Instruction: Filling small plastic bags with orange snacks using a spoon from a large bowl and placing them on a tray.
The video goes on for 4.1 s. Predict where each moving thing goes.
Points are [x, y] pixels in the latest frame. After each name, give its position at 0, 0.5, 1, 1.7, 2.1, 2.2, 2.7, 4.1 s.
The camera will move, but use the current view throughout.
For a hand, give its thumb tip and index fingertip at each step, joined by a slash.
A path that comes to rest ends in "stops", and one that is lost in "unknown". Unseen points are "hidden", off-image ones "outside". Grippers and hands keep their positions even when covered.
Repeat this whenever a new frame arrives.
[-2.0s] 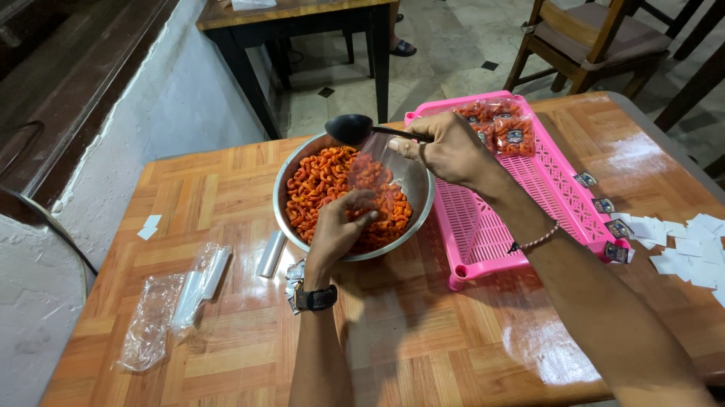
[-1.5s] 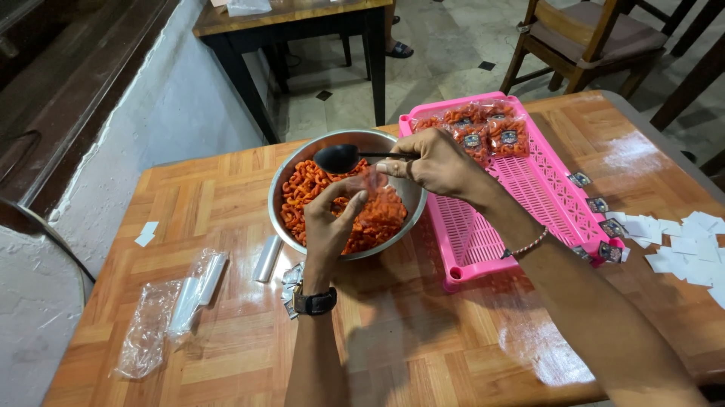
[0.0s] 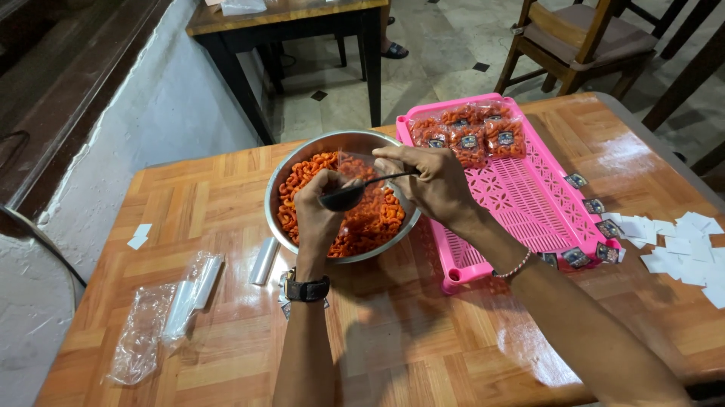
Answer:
black plastic spoon: [358, 191] [357, 192] [380, 150] [371, 159] [369, 150] [369, 151] [395, 136] [359, 165]
small clear plastic bag: [362, 183] [361, 182] [362, 197] [367, 200] [363, 200] [363, 200] [367, 201] [364, 193]
left hand: [358, 181]/[350, 187] [354, 180]/[346, 170] [356, 185]/[353, 165] [361, 185]/[360, 183] [353, 177]/[355, 170] [351, 176]/[355, 169] [361, 181]/[360, 183] [386, 215]/[364, 178]
right hand: [380, 162]/[372, 157] [378, 165]/[373, 162] [393, 154]/[388, 149] [387, 165]/[384, 169] [385, 161]/[383, 164] [383, 162]/[383, 164] [400, 151]/[396, 150] [384, 164]/[374, 155]

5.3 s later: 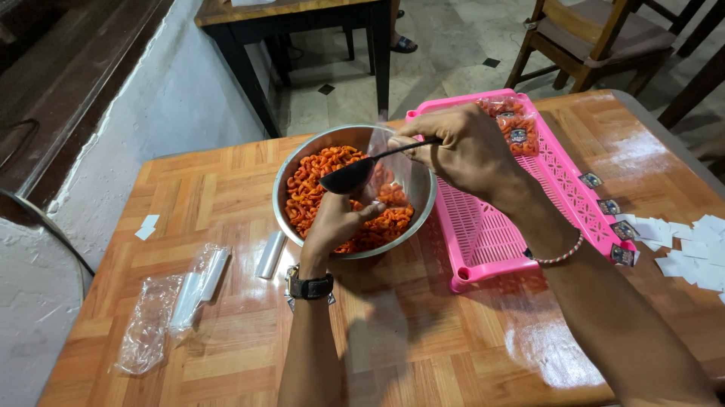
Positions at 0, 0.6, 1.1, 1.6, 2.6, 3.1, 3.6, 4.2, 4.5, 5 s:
black plastic spoon: [365, 167] [349, 149] [332, 185] [358, 194] [398, 166] [390, 171] [383, 160] [390, 177] [392, 187] [389, 191]
small clear plastic bag: [385, 172] [368, 165] [365, 167] [371, 170] [347, 168] [335, 168] [335, 167] stops
left hand: [385, 209]/[375, 197] [380, 203]/[372, 190] [376, 208]/[365, 199] [382, 209]/[368, 198] [362, 207]/[353, 187] [356, 206]/[345, 187] [355, 208]/[345, 190] [355, 207]/[345, 189] [354, 206]/[343, 187] [352, 206]/[340, 185]
right hand: [400, 143]/[392, 141] [383, 138]/[372, 135] [370, 154]/[366, 151] [366, 160]/[360, 156] [439, 158]/[449, 176] [411, 169]/[418, 167] [397, 168]/[402, 167] [398, 183]/[408, 176] [402, 181]/[413, 184] [399, 182]/[407, 195]

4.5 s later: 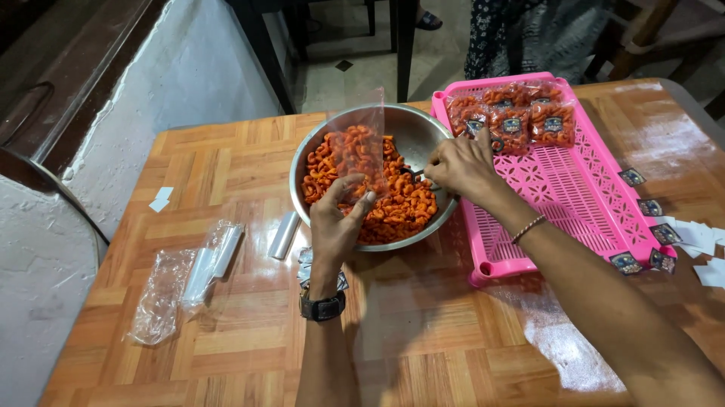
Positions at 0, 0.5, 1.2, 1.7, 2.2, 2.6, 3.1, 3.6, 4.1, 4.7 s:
right hand: [425, 168]/[437, 171] [424, 169]/[432, 183] [427, 178]/[436, 193] [418, 189]/[423, 189] [429, 150]/[420, 119] [421, 190]/[427, 176] [425, 189]/[428, 181] [426, 182]/[432, 195] [420, 180]/[420, 191] [420, 176]/[426, 189]

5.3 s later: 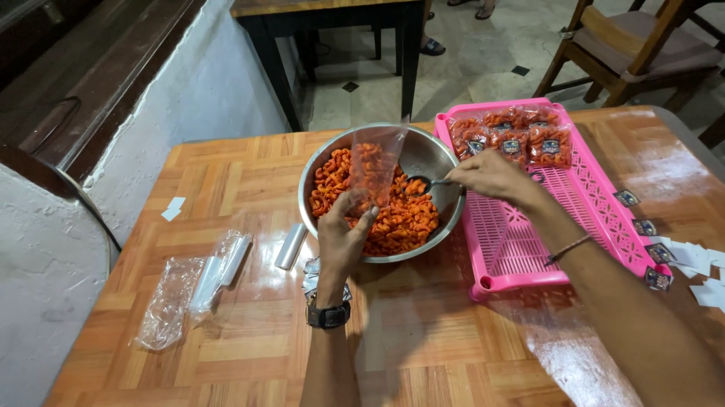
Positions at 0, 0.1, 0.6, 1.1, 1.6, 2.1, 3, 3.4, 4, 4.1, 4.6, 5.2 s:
black plastic spoon: [431, 183] [437, 169] [452, 99] [443, 123] [442, 126] [417, 128] [443, 129] [413, 177] [420, 172] [409, 180] [434, 163] [410, 161]
small clear plastic bag: [374, 167] [377, 168] [383, 170] [390, 170] [391, 169] [389, 173] [377, 171] [365, 174] [352, 185] [352, 180] [356, 174] [378, 182]
left hand: [377, 209]/[370, 193] [378, 210]/[371, 195] [381, 214]/[370, 195] [381, 214]/[370, 197] [383, 215]/[371, 196] [387, 220]/[377, 194] [379, 214]/[372, 193] [383, 217]/[377, 192] [376, 215]/[371, 195] [378, 215]/[373, 193] [377, 211]/[371, 190] [389, 217]/[383, 198]
right hand: [452, 185]/[450, 188] [466, 176]/[462, 176] [495, 88]/[479, 99] [483, 110]/[470, 113] [478, 115]/[472, 119] [450, 122]/[442, 118] [470, 161]/[465, 152] [417, 200]/[421, 176] [424, 193]/[421, 188] [418, 203]/[419, 192] [422, 185]/[429, 170] [426, 170]/[420, 123]

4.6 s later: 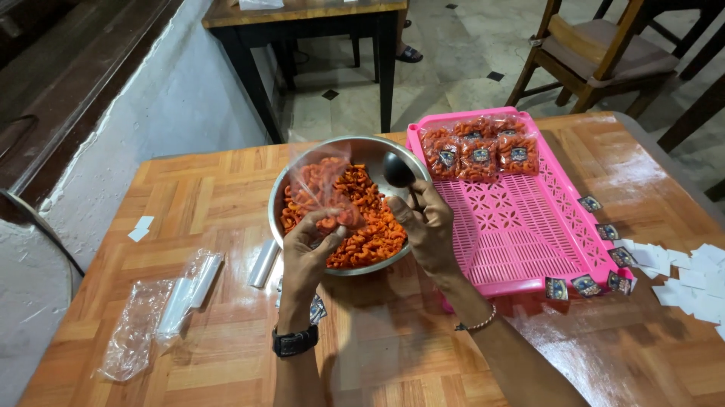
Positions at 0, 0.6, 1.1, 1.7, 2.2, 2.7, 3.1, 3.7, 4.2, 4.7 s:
black plastic spoon: [402, 176] [372, 179] [347, 180] [358, 119] [344, 132] [330, 146] [317, 163] [335, 102] [412, 162] [403, 196]
small clear plastic bag: [324, 190] [348, 197] [354, 195] [355, 185] [357, 187] [365, 186] [355, 194] [343, 191] [336, 189] [324, 191]
left hand: [347, 226]/[340, 206] [359, 232]/[353, 213] [360, 231]/[355, 209] [355, 233]/[352, 214] [356, 234]/[353, 213] [361, 237]/[357, 213] [364, 240]/[360, 215] [357, 233]/[354, 217] [355, 226]/[351, 215] [349, 222]/[345, 218]
right hand: [391, 198]/[398, 183] [388, 187]/[380, 142] [398, 165]/[394, 164] [398, 123]/[395, 119] [374, 149]/[379, 140] [381, 137]/[392, 145] [353, 154]/[351, 140] [362, 121]/[369, 102] [435, 172]/[434, 175] [421, 202]/[418, 193]

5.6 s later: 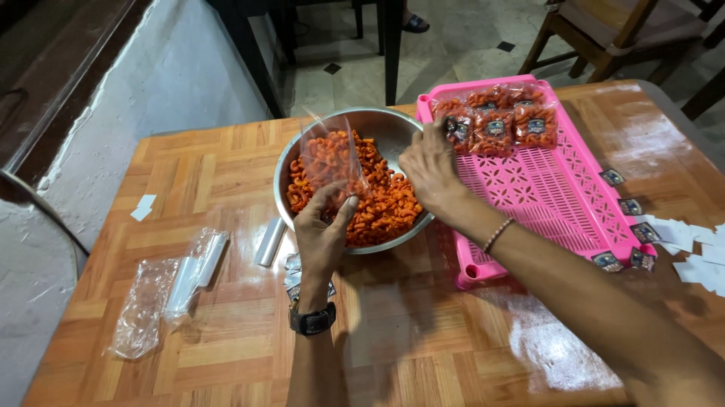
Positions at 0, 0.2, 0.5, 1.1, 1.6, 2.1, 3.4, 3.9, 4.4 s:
black plastic spoon: [399, 172] [401, 170] [405, 180] [401, 188] [403, 192] [399, 196] [392, 189] [426, 121] [409, 70]
small clear plastic bag: [333, 161] [334, 159] [340, 157] [339, 160] [339, 160] [341, 158] [337, 159] [349, 155] [357, 156]
right hand: [423, 171]/[428, 168] [417, 181]/[422, 174] [411, 184]/[419, 181] [404, 194]/[420, 188] [411, 188]/[424, 193] [407, 188]/[414, 203] [406, 181]/[408, 186] [458, 125]/[456, 130] [448, 51]/[444, 65]

